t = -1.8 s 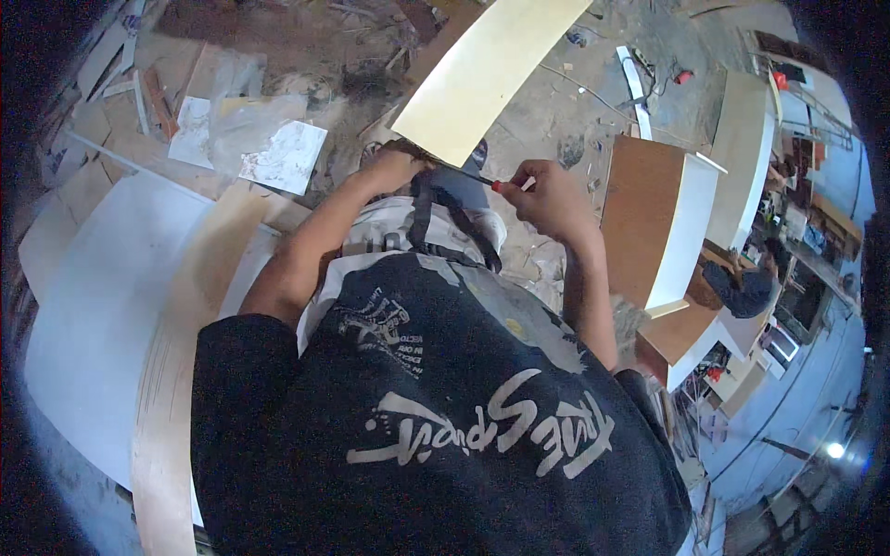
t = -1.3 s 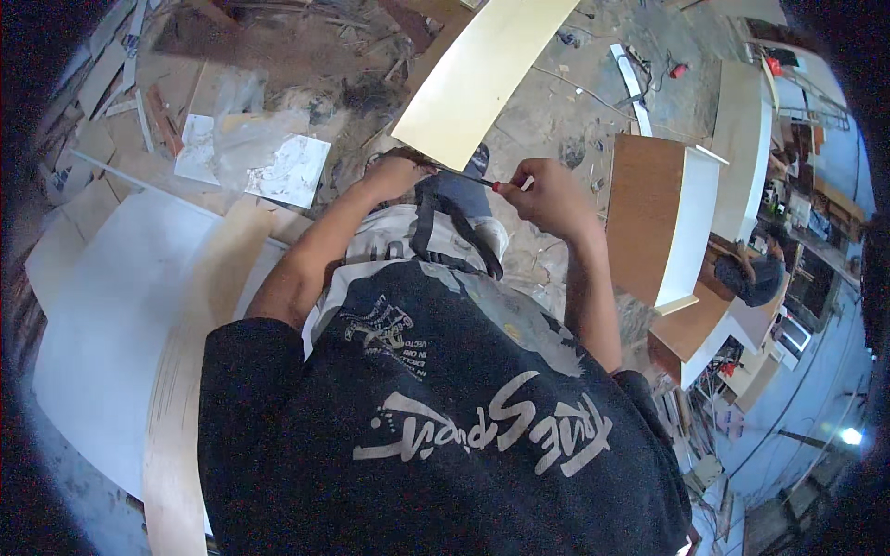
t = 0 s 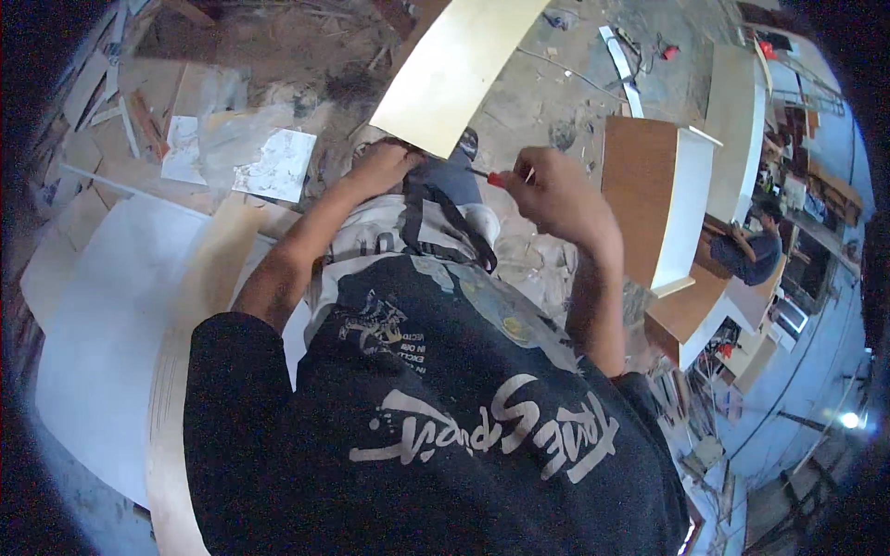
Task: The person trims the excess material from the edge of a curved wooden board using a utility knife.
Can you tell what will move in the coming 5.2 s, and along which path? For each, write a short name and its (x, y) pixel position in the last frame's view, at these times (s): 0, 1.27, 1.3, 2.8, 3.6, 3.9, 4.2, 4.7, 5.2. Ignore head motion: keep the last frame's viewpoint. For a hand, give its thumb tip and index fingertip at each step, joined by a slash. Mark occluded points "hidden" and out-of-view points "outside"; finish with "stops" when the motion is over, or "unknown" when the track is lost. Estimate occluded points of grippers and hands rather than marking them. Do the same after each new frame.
long pale yellow wooden board: (456, 67) (460, 67) (465, 67) (465, 73) (442, 77) (472, 71) (455, 74) outside outside
red-handled metal file: (489, 177) (491, 177) (493, 174) (477, 184) (495, 198) (536, 208) (524, 207) (488, 199) (477, 217)
left hand: (420, 158)/(420, 148) (429, 173)/(426, 168) (425, 175)/(422, 171) (419, 169)/(412, 156) (441, 164)/(432, 159) (426, 139)/(421, 134) (392, 147)/(361, 140) (362, 116)/(360, 113) (323, 74)/(354, 108)
right hand: (499, 178)/(524, 190) (517, 174)/(531, 182) (515, 172)/(530, 180) (495, 181)/(508, 184) (507, 205)/(504, 215) (537, 212)/(524, 216) (516, 226)/(512, 222) (487, 204)/(486, 210) (473, 212)/(463, 217)

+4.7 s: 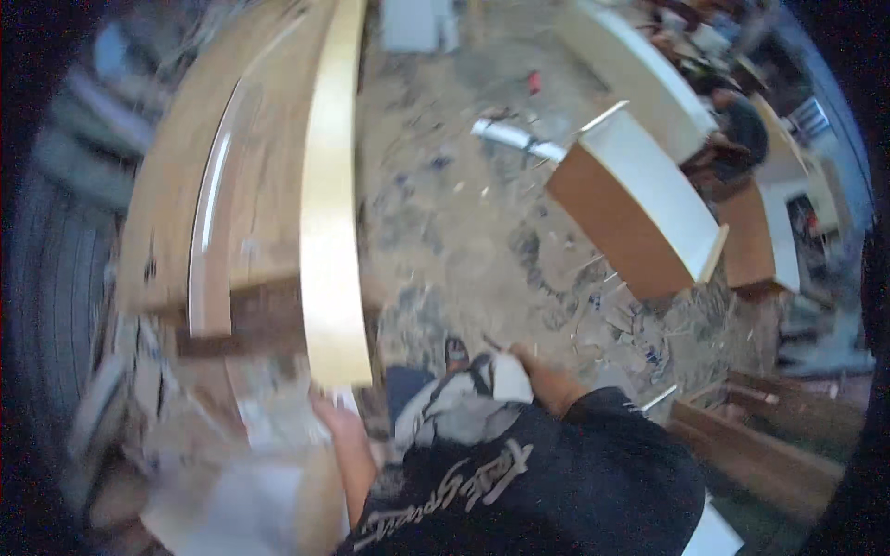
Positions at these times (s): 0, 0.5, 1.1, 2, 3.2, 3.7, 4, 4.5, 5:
long pale yellow wooden board: (328, 195) (327, 144) (311, 160) (332, 231) (350, 260) (350, 272) (347, 276) (335, 263) (334, 271)
red-handled metal file: (495, 346) (486, 372) (442, 418) (345, 458) (301, 388) (304, 385) (309, 386) (311, 403) (300, 395)
left hand: (309, 383)/(316, 376) (282, 363)/(315, 371) (349, 371)/(353, 348) (315, 387)/(319, 385) (359, 383)/(376, 379) (361, 381)/(379, 374) (364, 378)/(378, 373) (373, 369)/(380, 372) (378, 378)/(383, 376)
right hand: (495, 352)/(502, 355) (480, 370)/(476, 379) (453, 405)/(444, 404) (357, 458)/(354, 456) (283, 389)/(303, 392) (289, 386)/(309, 392) (296, 387)/(314, 392) (293, 399)/(312, 404) (287, 389)/(312, 403)

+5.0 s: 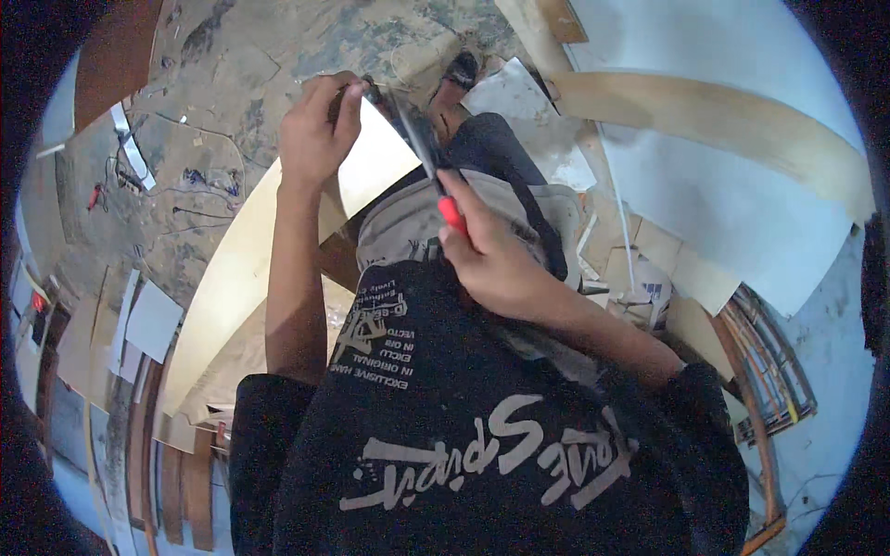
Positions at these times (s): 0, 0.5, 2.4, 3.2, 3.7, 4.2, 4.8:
long pale yellow wooden board: (239, 264) (238, 275) (213, 309) (216, 331) (232, 353) (196, 342) (224, 346)
red-handled metal file: (442, 197) (437, 200) (608, 23) outside outside outside (148, 150)
left hand: (355, 84)/(352, 79) (354, 82)/(348, 75) (380, 61)/(351, 72) (297, 172)/(310, 251) (348, 193)/(343, 271) (283, 196)/(320, 264) (257, 262)/(286, 303)
right hand: (439, 227)/(449, 168) (426, 222)/(432, 169) outside outside outside outside (150, 158)/(154, 157)

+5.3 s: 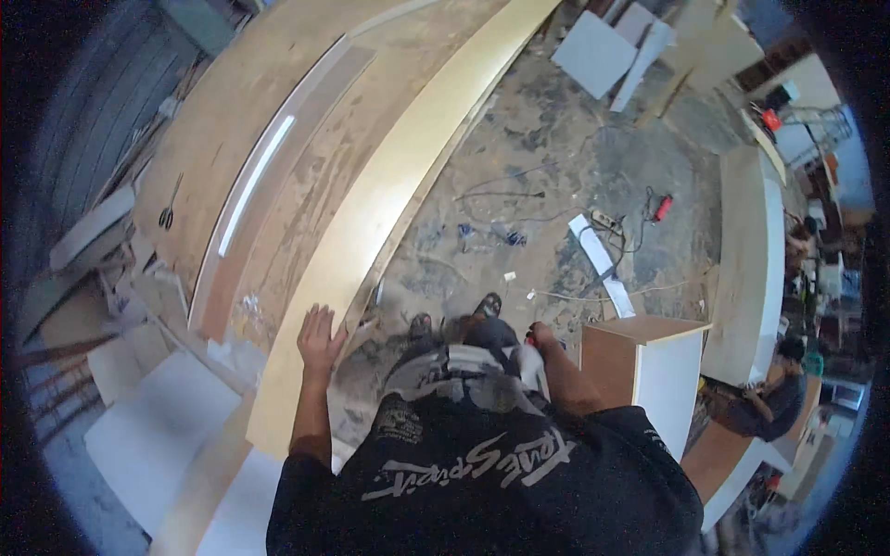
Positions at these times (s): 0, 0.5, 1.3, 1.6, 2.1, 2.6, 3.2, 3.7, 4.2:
long pale yellow wooden board: (382, 188) (372, 222) (379, 247) (378, 254) (401, 246) (407, 222) (392, 238) (397, 247) (406, 234)
red-handled metal file: (531, 334) (549, 307) (468, 316) (448, 337) (466, 355) (408, 311) (392, 273) (397, 263) (408, 255)
left hand: (342, 325)/(330, 309) (337, 343)/(296, 297) (368, 346)/(322, 307) (366, 314)/(330, 281) (430, 196)/(422, 162) (450, 167)/(439, 133) (434, 206)/(445, 154) (429, 213)/(446, 148) (442, 208)/(452, 156)
right hand: (526, 324)/(524, 328) (546, 296)/(544, 302) (486, 330)/(480, 316) (454, 350)/(453, 338) (465, 347)/(471, 340) (408, 319)/(416, 306) (393, 270)/(403, 264) (396, 258)/(406, 259) (421, 238)/(427, 235)

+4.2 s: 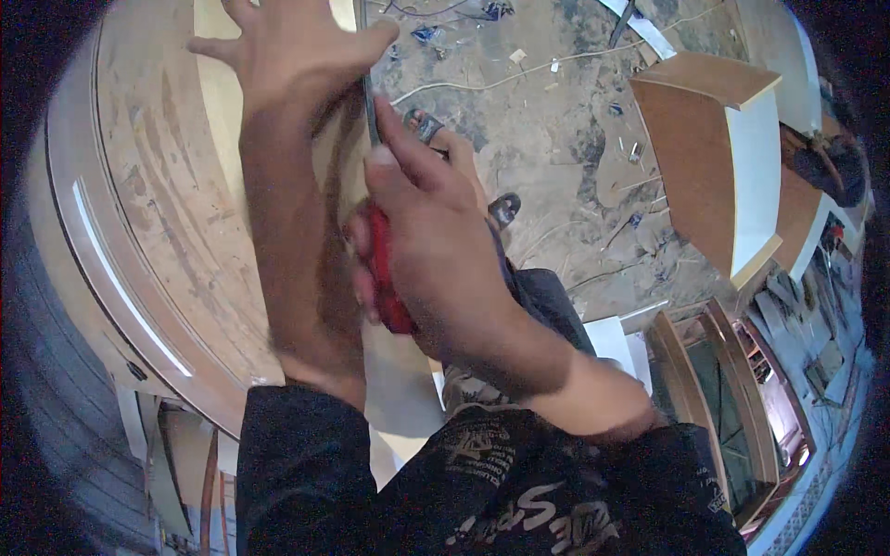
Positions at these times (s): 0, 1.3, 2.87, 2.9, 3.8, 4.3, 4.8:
long pale yellow wooden board: (334, 139) (332, 221) (347, 189) (342, 193) (287, 69) (305, 65) (321, 103)
red-handled metal file: (377, 202) (387, 192) (385, 207) (378, 198) (469, 217) (443, 221) (457, 275)
left hand: (363, 34)/outside (428, 93)/outside (225, 68)/(181, 59) (221, 69)/(177, 61) (243, 62)/(198, 57) (257, 57)/(207, 50) (243, 68)/(200, 59)
right hand: (374, 149)/(377, 112) (385, 164)/(393, 137) (370, 162)/(367, 186) (361, 160)/(358, 184) (446, 160)/(433, 134) (422, 185)/(422, 158) (432, 242)/(414, 208)

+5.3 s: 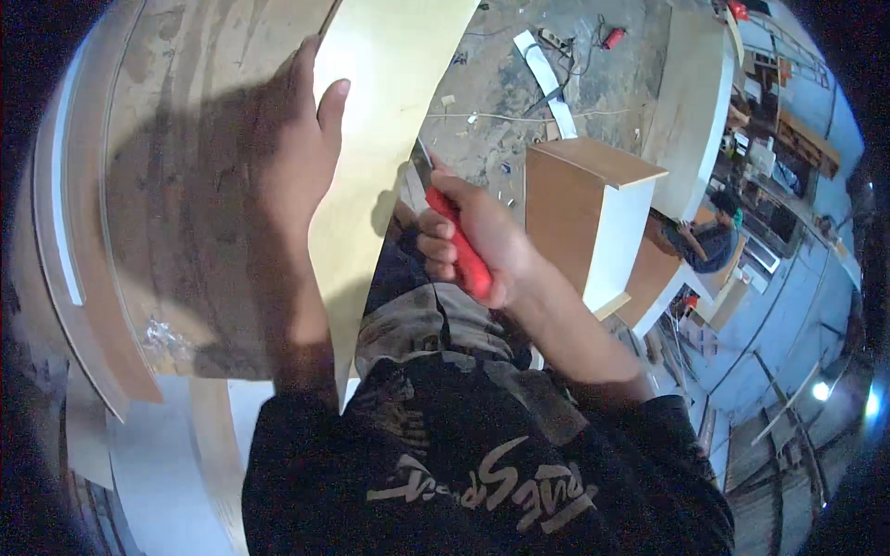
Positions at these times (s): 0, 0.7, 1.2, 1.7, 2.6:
long pale yellow wooden board: (385, 111) (376, 145) (371, 169) (354, 217) (344, 255)
red-handled metal file: (439, 206) (433, 244) (408, 255) (429, 292) (402, 315)
right hand: (437, 174)/(417, 172) (441, 221)/(429, 242) (412, 218)/(397, 234) (425, 253)/(429, 295) (392, 274)/(397, 313)

